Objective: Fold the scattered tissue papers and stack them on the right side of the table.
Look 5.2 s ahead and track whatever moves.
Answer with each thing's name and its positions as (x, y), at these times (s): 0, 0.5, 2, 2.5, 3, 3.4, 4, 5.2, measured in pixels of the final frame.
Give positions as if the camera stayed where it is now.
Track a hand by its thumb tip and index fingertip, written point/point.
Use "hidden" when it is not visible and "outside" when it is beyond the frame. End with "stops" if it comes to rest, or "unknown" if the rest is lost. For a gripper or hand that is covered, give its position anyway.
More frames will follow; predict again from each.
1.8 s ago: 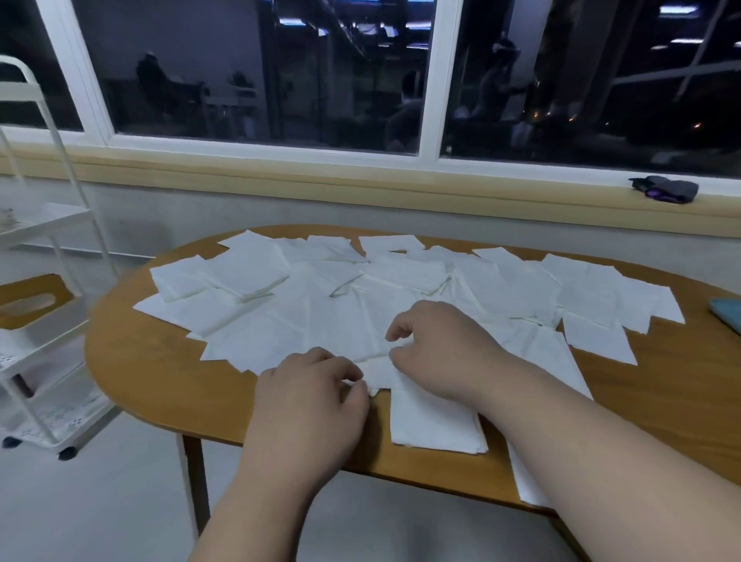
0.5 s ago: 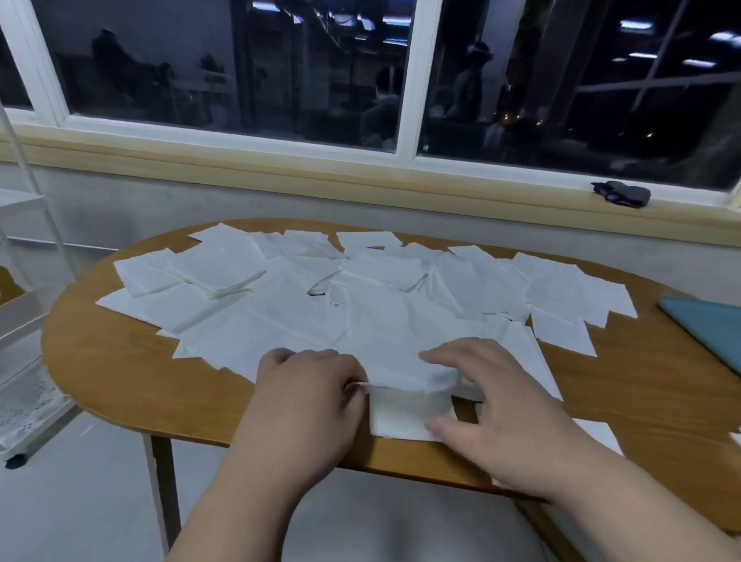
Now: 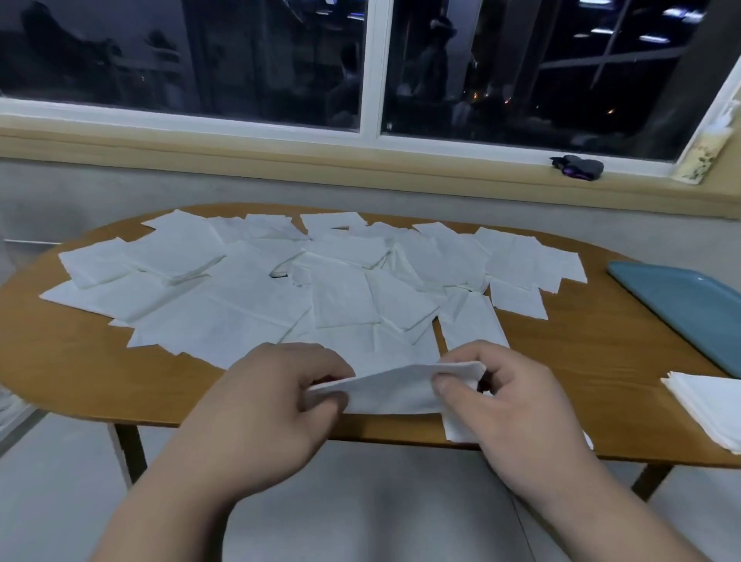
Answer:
white tissue paper: (394, 388) (383, 393) (512, 398) (522, 399) (519, 400) (515, 402) (526, 401) (534, 402)
white tissue paper: (518, 299) (518, 299) (518, 299) (518, 299) (518, 299) (518, 299) (518, 299) (564, 337)
left hand: (340, 388)/(350, 398) (335, 372)/(335, 331) (455, 364)/(467, 331) (467, 388)/(484, 381) (460, 388)/(470, 386) (460, 395)/(461, 371) (495, 419)/(498, 422) (496, 418)/(499, 420)
right hand: (434, 374)/(428, 374) (412, 414)/(402, 386) (550, 361)/(530, 342) (553, 386)/(537, 367) (541, 390)/(516, 367) (538, 398)/(529, 373) (542, 403)/(524, 410) (568, 353)/(556, 358)

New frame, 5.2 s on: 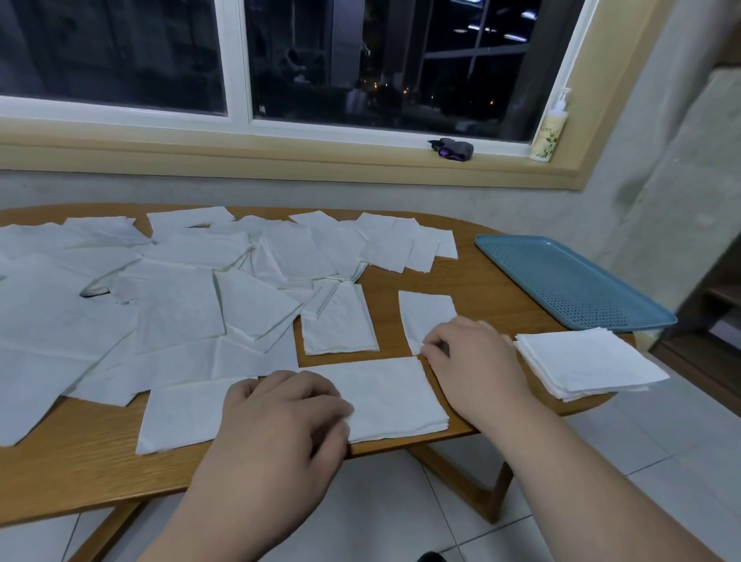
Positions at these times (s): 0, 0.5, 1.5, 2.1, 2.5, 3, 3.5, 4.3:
white tissue paper: (426, 316) (401, 326) (375, 384) (372, 397) (377, 395) stops
left hand: (341, 423)/(351, 423) (353, 392)/(342, 309) (323, 380)/(337, 368) (315, 394)/(318, 385) (345, 417)/(354, 416) (345, 419)/(346, 420) stops
right hand: (427, 333)/(419, 340) (433, 333)/(428, 338) (417, 364)/(400, 357) (410, 373)/(397, 358) (401, 385)/(383, 377) (403, 386)/(389, 376) (405, 305)/(396, 292) (416, 267)/(408, 272)

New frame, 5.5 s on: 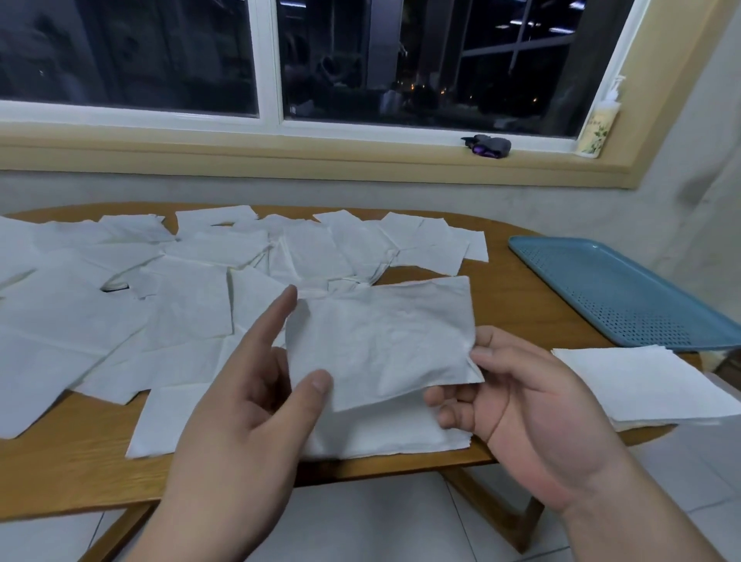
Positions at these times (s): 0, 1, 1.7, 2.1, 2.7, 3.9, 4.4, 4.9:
white tissue paper: (382, 342) (378, 396) (375, 406) (384, 407) (408, 429) (677, 435) (637, 368) (602, 372)
thin stack of folded white tissues: (384, 431) (384, 431) (384, 431) (394, 419) (434, 448) outside outside (672, 383)
left hand: (342, 371)/(301, 280) (319, 395)/(337, 388) (318, 424)/(337, 391) (353, 425)/(355, 425) (364, 435)/(369, 442) outside/(688, 360) (632, 360)/(640, 342) (610, 367)/(601, 353)
right hand: (472, 356)/(437, 348) (445, 405)/(412, 376) (442, 401)/(416, 376) (436, 393)/(410, 369) (477, 445)/(455, 401) outside outside/(725, 341) (715, 385)/(675, 351)

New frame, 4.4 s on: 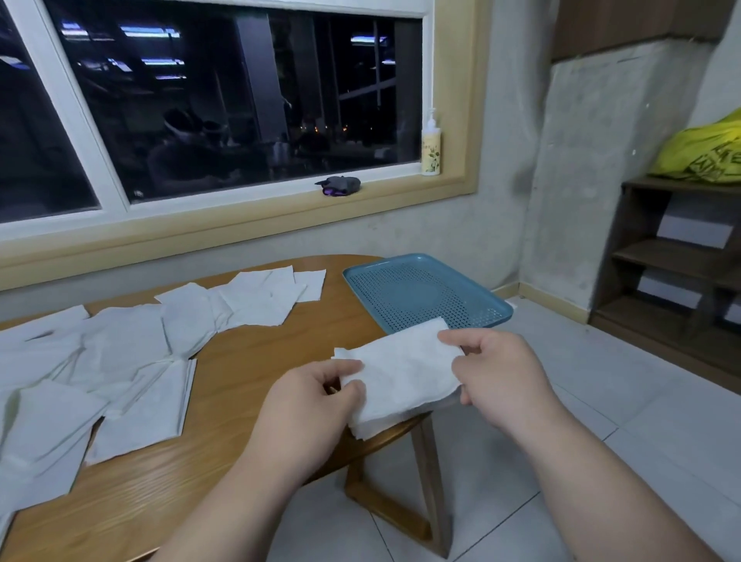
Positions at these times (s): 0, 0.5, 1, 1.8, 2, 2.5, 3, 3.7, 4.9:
white tissue paper: (402, 371) (397, 378) (423, 368) stops
white tissue paper: (266, 299) (266, 299) (266, 299) (255, 303) (255, 303) (245, 365) (209, 425) (174, 463) (107, 500)
left hand: (355, 376)/(364, 357) (358, 382)/(362, 369) (254, 428)/(254, 427) (121, 448)/(135, 434) (117, 451)/(131, 437) (120, 457)/(137, 445) (147, 487)/(162, 476) (146, 502)/(159, 502) (93, 497)/(119, 493)
right hand: (466, 367)/(438, 333) (452, 368)/(432, 346) (313, 385)/(296, 373) (235, 343)/(260, 326) (230, 341)/(265, 332) (211, 404)/(248, 389) (175, 459)/(210, 439) (192, 469)/(194, 460) (255, 315)/(284, 309)

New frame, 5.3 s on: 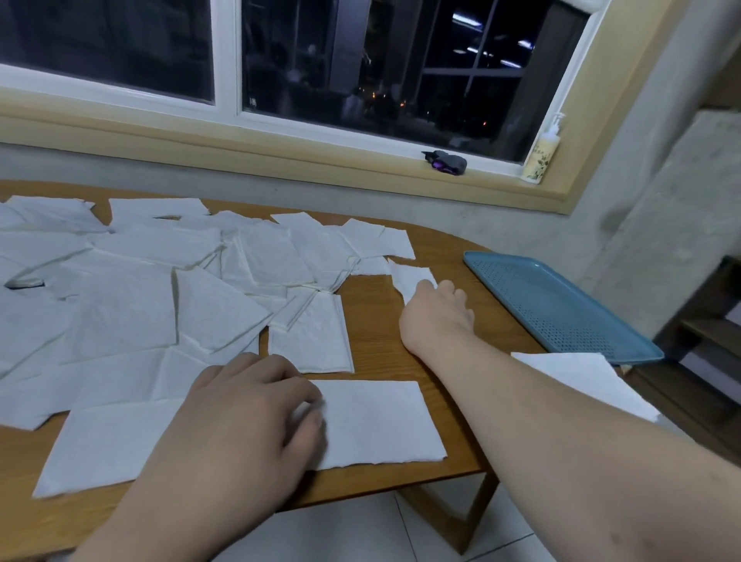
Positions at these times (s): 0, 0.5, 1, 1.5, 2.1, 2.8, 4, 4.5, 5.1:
white tissue paper: (411, 280) (400, 314) (369, 363) (371, 386) (359, 414) (362, 421) (354, 428) stops
white tissue paper: (323, 253) (323, 253) (323, 253) (323, 253) (323, 253) (323, 253) (323, 253) (314, 251) (291, 225)
left hand: (318, 413)/(320, 420) (318, 408)/(322, 396) (332, 367)/(299, 267) (305, 372)/(338, 358) (303, 402)/(322, 400) (315, 427)/(317, 423) (241, 367)/(255, 366) (207, 345)/(222, 344) (193, 341)/(212, 345)
right hand: (419, 309)/(420, 294) (435, 337)/(433, 341) (433, 339)/(423, 338) (420, 366)/(422, 307) (412, 389)/(390, 375) (407, 395)/(390, 373) (328, 300)/(314, 302) (307, 275)/(316, 276) (309, 227)/(302, 224)

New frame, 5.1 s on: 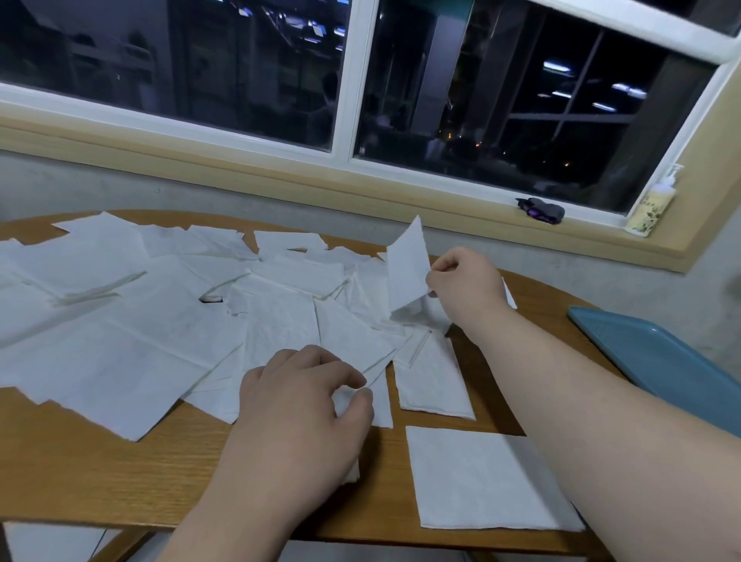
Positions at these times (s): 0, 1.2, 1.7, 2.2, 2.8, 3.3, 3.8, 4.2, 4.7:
white tissue paper: (408, 268) (474, 510) (447, 494) (470, 535) (467, 495) (470, 489) (489, 455) (473, 463) (466, 472)
left hand: (367, 372)/(374, 377) (448, 504)/(478, 394) (401, 517)/(425, 518) (434, 539)/(435, 545) (450, 559)/(451, 494) (451, 529)/(457, 502) (464, 436)/(471, 358) (447, 454)/(471, 446) (448, 470)/(432, 486)
right hand: (435, 273)/(430, 271) outside/(482, 523) outside/(490, 526) outside (517, 548)/(506, 502) (546, 512)/(529, 510) (566, 448)/(584, 396) (549, 445)/(522, 426) (537, 456)/(508, 430)

